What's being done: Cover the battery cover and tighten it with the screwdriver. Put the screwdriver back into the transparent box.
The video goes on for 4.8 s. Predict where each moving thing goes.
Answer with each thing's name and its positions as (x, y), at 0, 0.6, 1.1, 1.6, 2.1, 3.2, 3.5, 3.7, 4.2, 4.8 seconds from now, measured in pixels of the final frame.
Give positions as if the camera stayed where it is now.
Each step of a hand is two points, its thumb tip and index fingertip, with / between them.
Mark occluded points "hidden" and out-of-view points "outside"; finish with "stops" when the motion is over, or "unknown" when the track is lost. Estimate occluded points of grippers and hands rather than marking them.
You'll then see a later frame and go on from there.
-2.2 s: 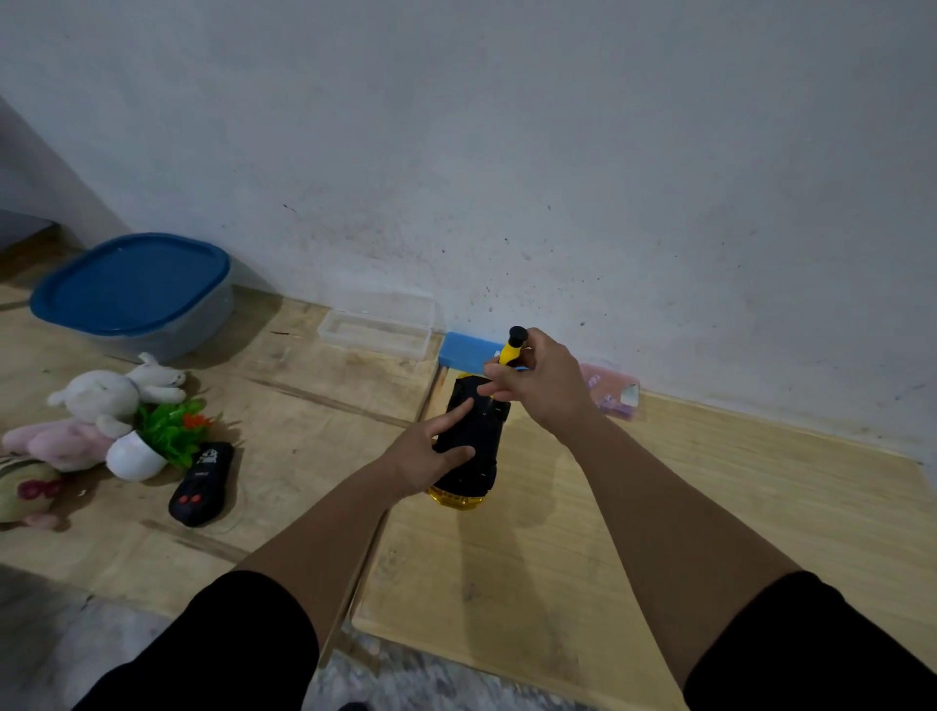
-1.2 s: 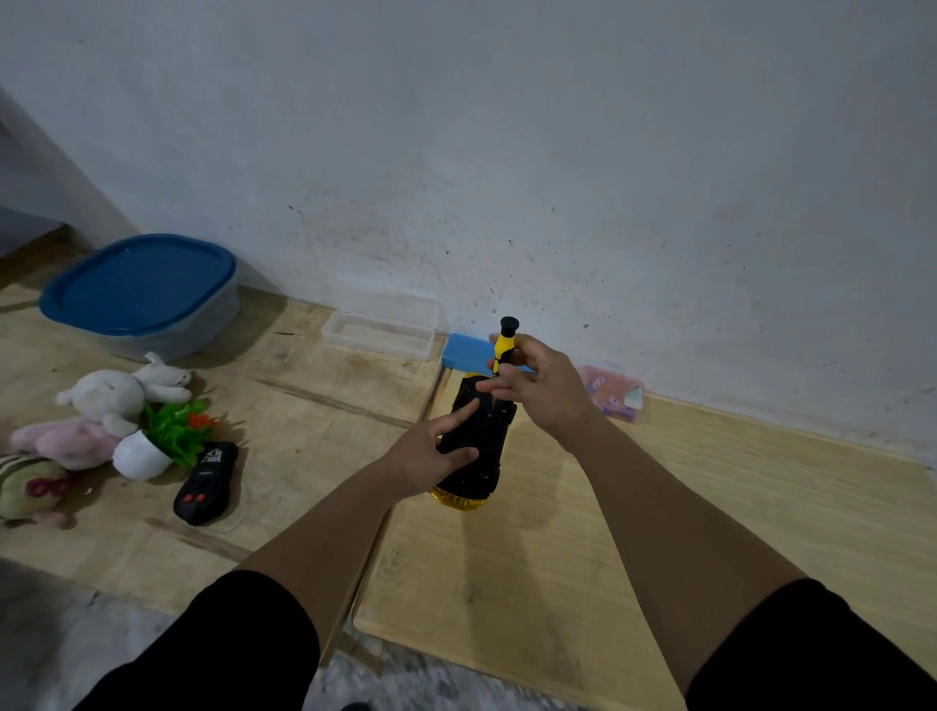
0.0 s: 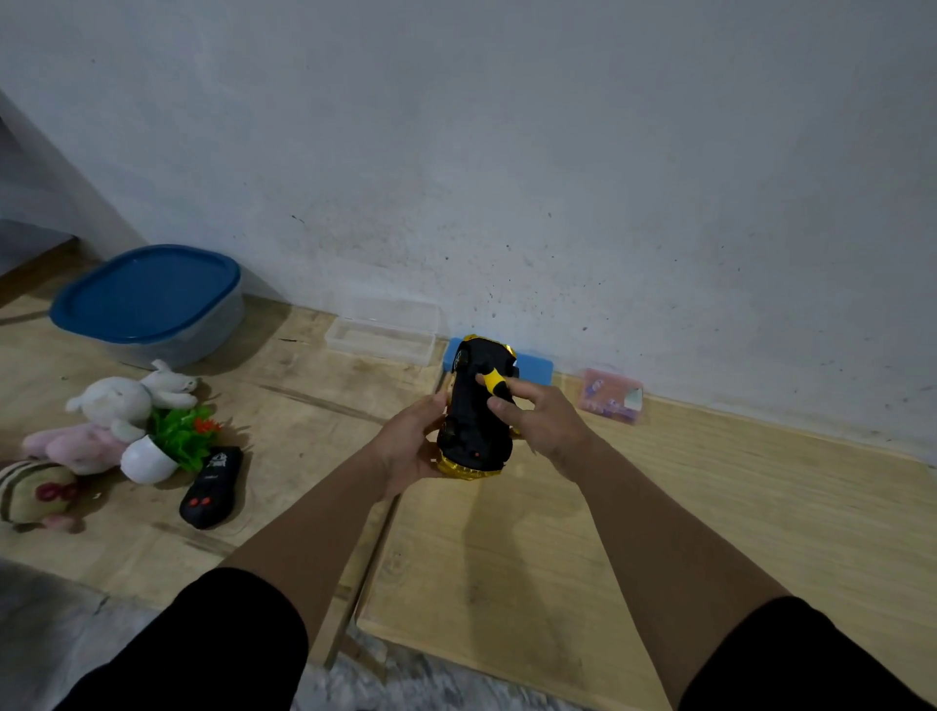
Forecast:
gold toy car: (477, 409) (465, 417) (445, 484) (442, 508) (441, 496) stops
yellow and black screwdriver: (498, 386) (510, 395) (533, 405) (515, 443) (409, 356) (349, 320) stops
small transparent hinged box: (384, 333) (384, 333) (384, 333) (384, 333) (384, 333) (362, 324) (368, 333) (372, 333) (348, 323) (348, 323)
left hand: (446, 394)/(467, 403) (474, 409)/(430, 360) (470, 474)/(450, 423) (474, 494)/(450, 440) (342, 356)/(328, 278) (343, 350)/(345, 302) (346, 333)/(365, 314) (355, 343)/(365, 309) (315, 327)/(317, 275) (102, 342)/(77, 270)
right hand: (488, 399)/(480, 378) (497, 394)/(487, 388) (522, 405)/(536, 376) (499, 448)/(512, 403) (401, 360)/(397, 329) (369, 324)/(393, 305) (376, 344)/(387, 326) (396, 353)/(389, 328) (348, 316)/(359, 284) (128, 334)/(142, 296)

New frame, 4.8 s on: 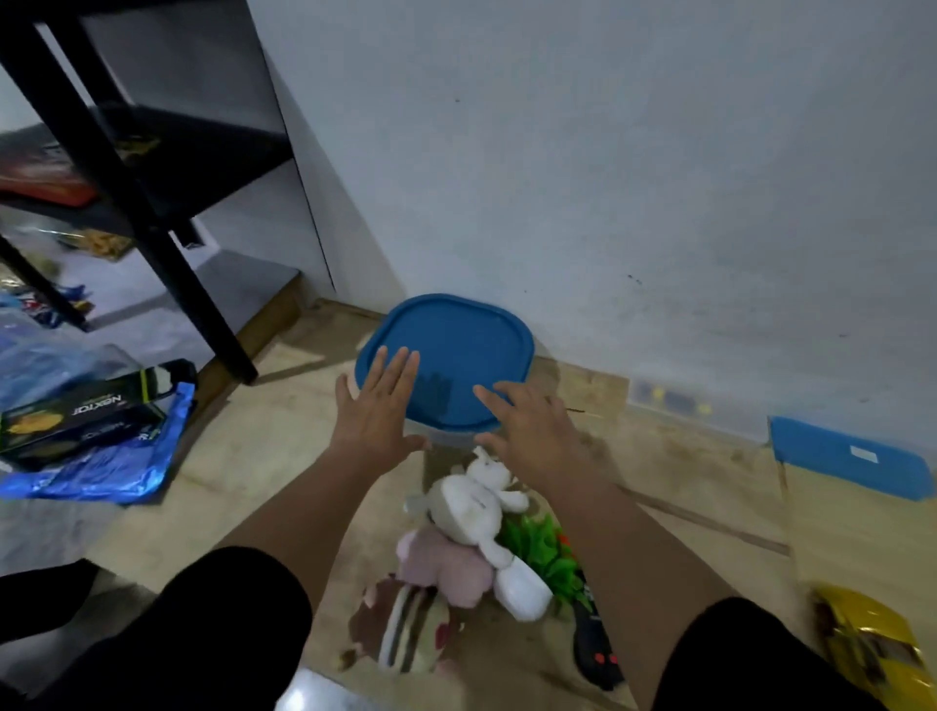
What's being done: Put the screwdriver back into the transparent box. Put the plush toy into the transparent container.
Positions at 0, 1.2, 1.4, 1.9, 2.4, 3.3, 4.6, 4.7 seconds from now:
blue container lid: (447, 359) (445, 356) (448, 355) (446, 351) (438, 335) (258, 509) (275, 501) (275, 501)
brown striped plush toy: (400, 625) (400, 625) (400, 625) (400, 625) (400, 625) (400, 625) (424, 623) (423, 624)
left hand: (435, 430)/(410, 346) (444, 426)/(441, 341) (439, 431)/(411, 327) (427, 414)/(389, 318) (410, 403)/(370, 307) (216, 602)/(195, 487) (418, 668)/(455, 544) (423, 670)/(456, 546)
right hand: (478, 428)/(478, 378) (473, 419)/(464, 397) (483, 424)/(463, 398) (462, 404)/(500, 354) (453, 400)/(489, 352) (256, 604)/(307, 528) (463, 543)/(460, 469) (460, 545)/(460, 470)

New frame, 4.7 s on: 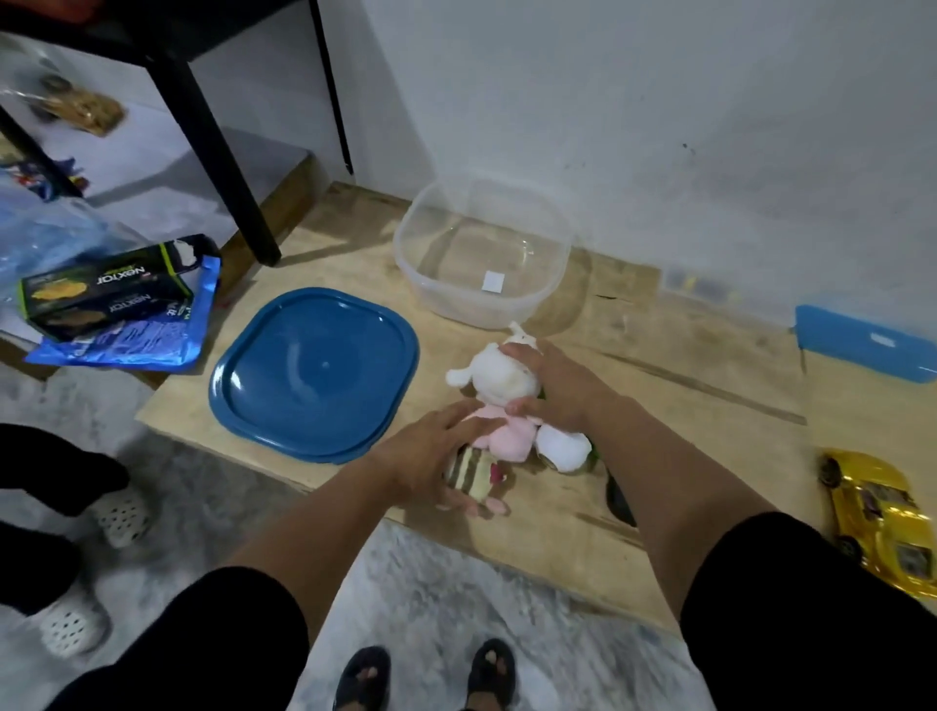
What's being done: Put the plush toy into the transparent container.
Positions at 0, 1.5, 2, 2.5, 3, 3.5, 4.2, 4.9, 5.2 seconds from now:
white plush toy: (501, 372) (518, 233) (516, 253) stops
pink plush toy: (502, 432) (486, 195) (485, 211) (477, 211) stops
brown striped plush toy: (473, 474) (464, 235) (464, 252) (438, 242) stops
small artificial plant in white pot: (567, 444) (567, 444) (567, 444) (567, 444) (584, 434) (555, 316) (471, 257) (460, 267) (460, 267)
black remote control: (619, 498) (619, 498) (619, 498) (619, 498) (632, 475) (636, 342) (506, 262) (506, 270) (506, 273)
left hand: (475, 510)/(502, 408) (474, 254)/(483, 195) (472, 267)/(490, 210) (590, 414)/(591, 321) (581, 491)/(620, 413) (565, 379)/(583, 293) (484, 276)/(491, 241) (425, 254)/(435, 235) (327, 354)/(322, 312)
right hand: (505, 408)/(502, 342) (524, 248)/(531, 218) (536, 247)/(539, 214) (615, 419)/(632, 328) (600, 504)/(633, 438) (620, 373)/(645, 313) (498, 277)/(509, 240) (467, 272)/(481, 217) (380, 400)/(395, 325)

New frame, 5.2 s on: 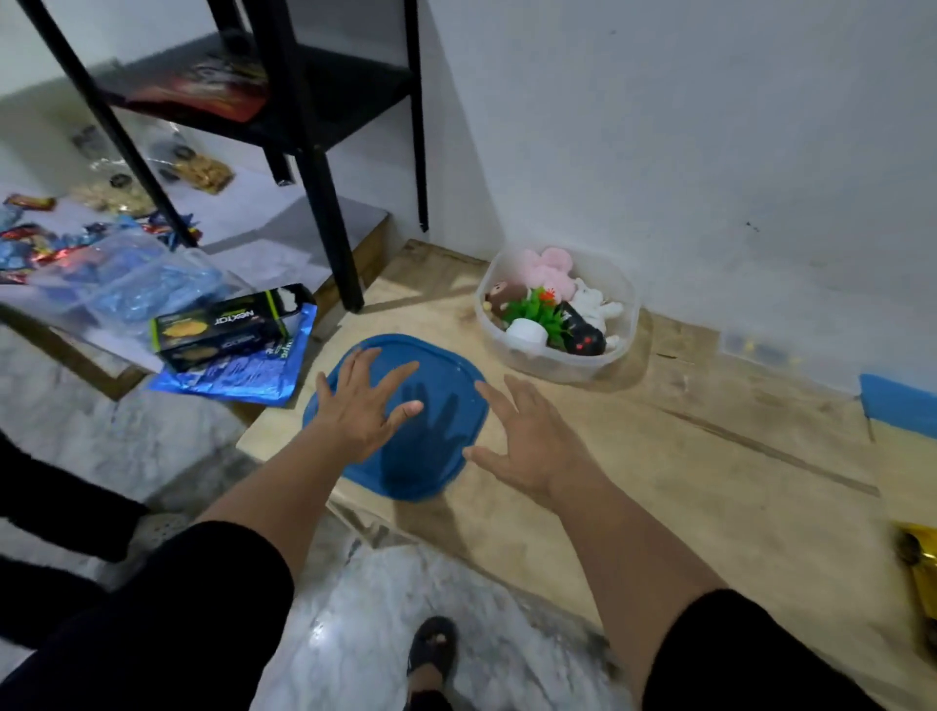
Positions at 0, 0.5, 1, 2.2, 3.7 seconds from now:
blue container lid: (401, 415) (395, 414) (390, 418) (557, 295) (562, 292)
left hand: (418, 398)/(412, 359) (376, 461)/(361, 399) (376, 470)/(352, 402) (540, 351)/(508, 291) (546, 312)/(561, 279)
right hand: (466, 444)/(480, 376) (403, 513)/(433, 445) (392, 502)/(430, 483) (576, 367)/(608, 349) (592, 322)/(600, 272)

